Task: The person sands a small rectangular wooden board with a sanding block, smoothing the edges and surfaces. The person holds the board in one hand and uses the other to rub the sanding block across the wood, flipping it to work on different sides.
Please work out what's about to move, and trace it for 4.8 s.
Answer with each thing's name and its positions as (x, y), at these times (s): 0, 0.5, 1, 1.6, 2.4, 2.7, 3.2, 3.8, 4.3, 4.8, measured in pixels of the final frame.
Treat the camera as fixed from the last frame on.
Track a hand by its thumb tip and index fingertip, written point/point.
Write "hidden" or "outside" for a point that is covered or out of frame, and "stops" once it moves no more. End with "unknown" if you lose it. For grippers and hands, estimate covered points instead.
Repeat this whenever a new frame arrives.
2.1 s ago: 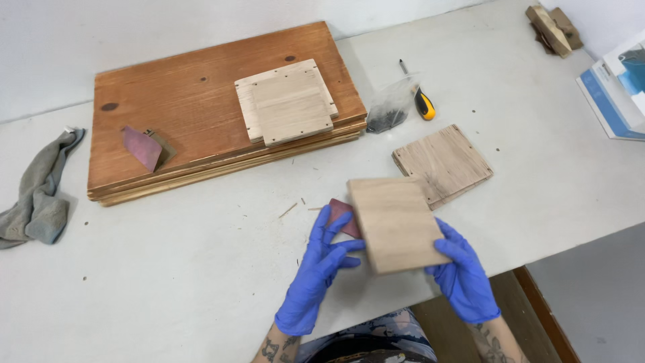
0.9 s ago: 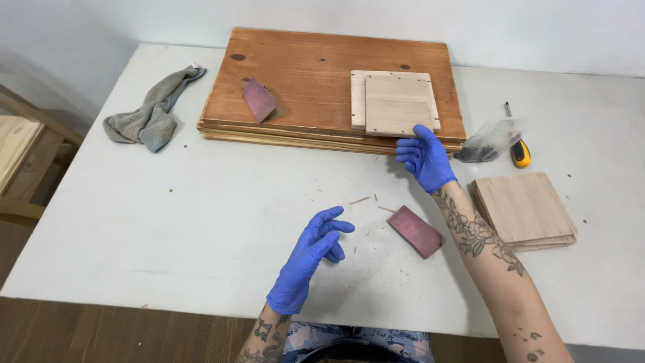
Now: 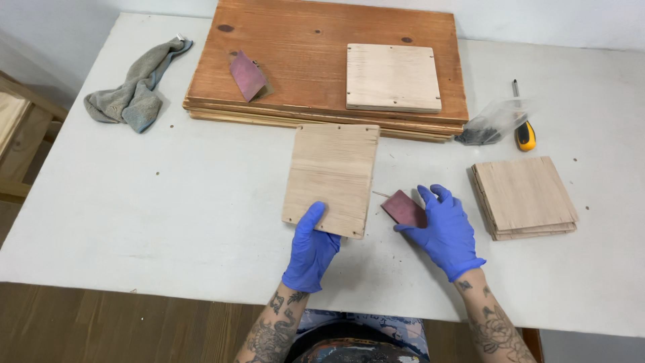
small plywood board with drilled holes: (331, 179) (352, 195) (365, 201) (388, 204) (433, 206) (434, 206) (414, 199) (401, 203) (404, 202) (415, 207)
maroon sandpaper block: (407, 213) (444, 204) (464, 228) (486, 220) (421, 224) (444, 207) (430, 240) (483, 192) (446, 239) (445, 250)
left hand: (325, 214)/(316, 204) (324, 220)/(334, 214) (340, 220)/(346, 206) (373, 239)/(361, 218) (405, 240)/(406, 210) (405, 240)/(403, 207) (383, 227)/(400, 204) (384, 224)/(408, 218) (380, 222)/(402, 214) (384, 223)/(379, 200)
right hand: (397, 231)/(417, 196) (446, 208)/(437, 183) (462, 230)/(433, 215) (467, 245)/(466, 237) (396, 243)/(399, 235) (413, 227)/(415, 221) (437, 240)/(412, 227) (452, 221)/(436, 205) (433, 243)/(422, 229) (420, 261)/(432, 247)

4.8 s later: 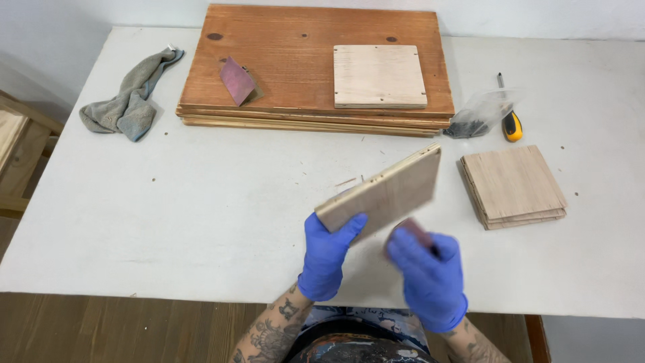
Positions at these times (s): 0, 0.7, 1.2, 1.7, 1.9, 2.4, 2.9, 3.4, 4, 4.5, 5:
small plywood board with drilled holes: (385, 197) (370, 206) (353, 222) (380, 237) (384, 237) (386, 242) (383, 238) (388, 238) (387, 231) (371, 217) (379, 225)
maroon sandpaper block: (411, 236) (409, 267) (414, 255) (399, 191) (377, 221) (392, 209) (382, 230) (398, 201) (405, 188) (351, 232) (412, 178)
left hand: (366, 217)/(361, 196) (372, 299)/(373, 200) (305, 230)/(362, 162) (347, 225)/(395, 211) (351, 222)/(387, 220) (355, 233)/(407, 233) (349, 224)/(396, 233) (361, 219)/(387, 228) (350, 212)/(398, 202) (353, 207)/(387, 193) (351, 225)/(391, 195)
right hand: (405, 254)/(414, 239) (417, 281)/(404, 256) (406, 276)/(390, 251) (380, 218)/(380, 203) (376, 231)/(366, 223) (384, 234)/(377, 218) (369, 240)/(364, 233) (389, 214)/(383, 195) (386, 215)/(382, 196) (368, 227)/(361, 218) (387, 211)/(387, 194)

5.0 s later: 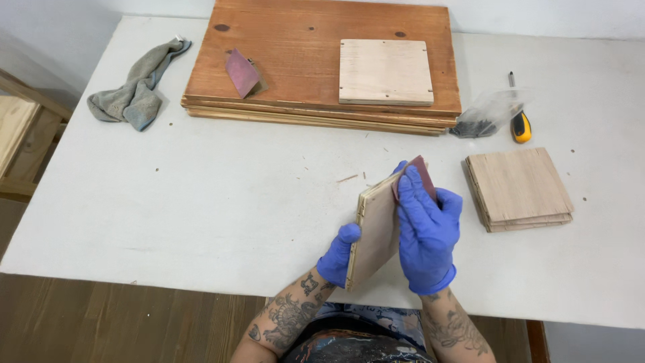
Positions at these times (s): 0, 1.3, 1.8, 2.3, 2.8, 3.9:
maroon sandpaper block: (416, 180) (378, 205) (396, 197) (384, 207) (379, 224) (361, 215)
left hand: (354, 226)/(395, 197) (361, 203)/(394, 192) (362, 196)/(400, 204) (370, 194)/(400, 209) (365, 196)/(399, 213) (344, 201)/(396, 196)
right hand: (389, 213)/(390, 195) (368, 226)/(363, 215) (390, 222)/(372, 206) (380, 225)/(362, 216) (378, 237)/(363, 230) (358, 217)/(348, 208)

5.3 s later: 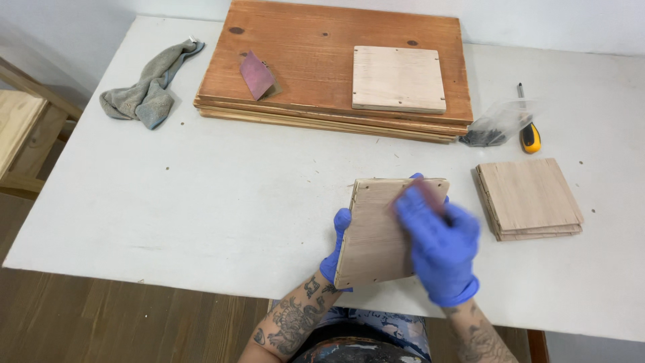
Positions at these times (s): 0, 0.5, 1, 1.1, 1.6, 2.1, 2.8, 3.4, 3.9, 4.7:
small plywood board with drilled holes: (389, 231) (383, 222) (379, 227) (378, 227) (353, 211) (361, 217) (340, 188) (335, 184) (344, 181) (386, 216)
maroon sandpaper block: (420, 200) (389, 214) (436, 187) (436, 192) (409, 207) (414, 182) (396, 221) (394, 235) (399, 227) (429, 188)
left hand: (373, 211)/(411, 200) (374, 207)/(400, 184) (333, 211)/(393, 194) (327, 210)/(390, 192) (314, 202)/(367, 177) (313, 193)/(360, 192) (288, 173)/(367, 153) (284, 175)/(375, 145) (297, 168)/(381, 143) (333, 187)/(393, 180)
right hand: (391, 216)/(392, 219) (381, 233)/(375, 237) (409, 218)/(398, 206) (431, 217)/(409, 196) (415, 225)/(393, 203) (413, 214)/(392, 187) (409, 243)/(383, 227) (407, 236)/(386, 222) (411, 239)/(389, 223) (421, 215)/(402, 183)

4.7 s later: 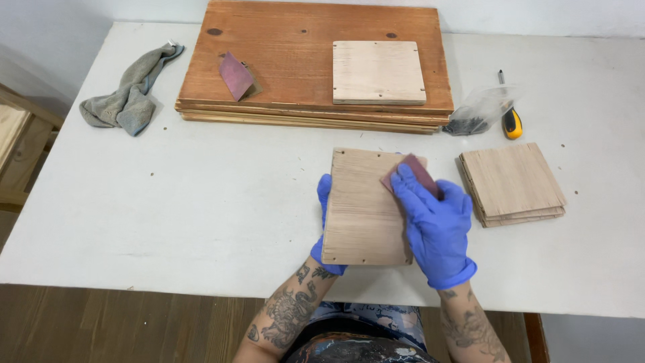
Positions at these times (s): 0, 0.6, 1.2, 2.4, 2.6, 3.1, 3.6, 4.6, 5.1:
small plywood board with drilled holes: (372, 208) (364, 201) (350, 194) (352, 195) (354, 192) (356, 190) (372, 205) (384, 200) (388, 194)
maroon sandpaper block: (410, 177) (379, 186) (410, 197) (400, 182) (362, 228) (398, 183) (388, 196) (388, 186) (367, 209)
left hand: (319, 182)/(377, 172) (354, 190)/(375, 167) (297, 189)/(361, 132) (303, 201)/(370, 134) (302, 190)/(372, 137) (310, 194)/(362, 128) (328, 198)/(389, 159) (355, 178)/(410, 164) (347, 170)/(401, 157)
right hand: (404, 204)/(384, 174) (378, 225)/(354, 198) (404, 212)/(393, 196) (386, 205)/(382, 190) (366, 231)/(361, 226) (385, 204)/(383, 187) (384, 218)/(377, 200) (374, 213)/(366, 193) (378, 224)/(348, 208)

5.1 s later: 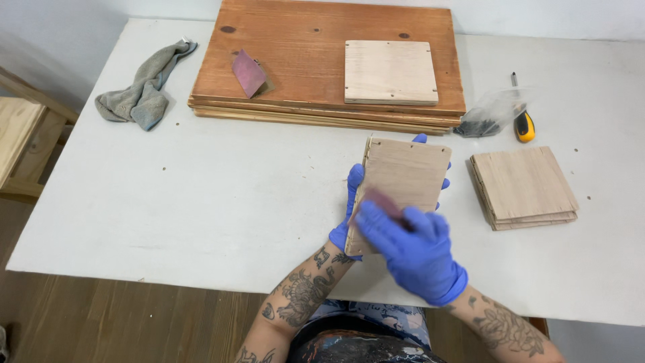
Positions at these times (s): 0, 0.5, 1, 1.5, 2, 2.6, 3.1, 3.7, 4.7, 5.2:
small plywood board with drilled holes: (397, 196) (400, 190) (399, 167) (398, 152) (388, 125) (385, 150) (381, 151) (375, 150) (369, 141) (370, 140)
maroon sandpaper block: (377, 210) (395, 174) (398, 187) (406, 200) (449, 191) (453, 199) (397, 190) (412, 186) (437, 195) (428, 200)
left hand: (357, 171)/(411, 159) (368, 163)/(415, 153) (374, 132)/(421, 137) (380, 123)/(419, 131) (408, 137)/(375, 73) (398, 139)/(365, 100) (355, 128)/(382, 123) (388, 148)/(409, 136) (317, 132)/(383, 73) (324, 132)/(387, 75)
right hand: (387, 225)/(359, 209) (395, 213)/(366, 191) (390, 215)/(381, 197) (401, 220)/(395, 197) (447, 211)/(452, 183) (458, 218)/(460, 192) (392, 213)/(386, 189) (402, 204)/(395, 179) (428, 216)/(433, 195) (425, 216)/(422, 195)

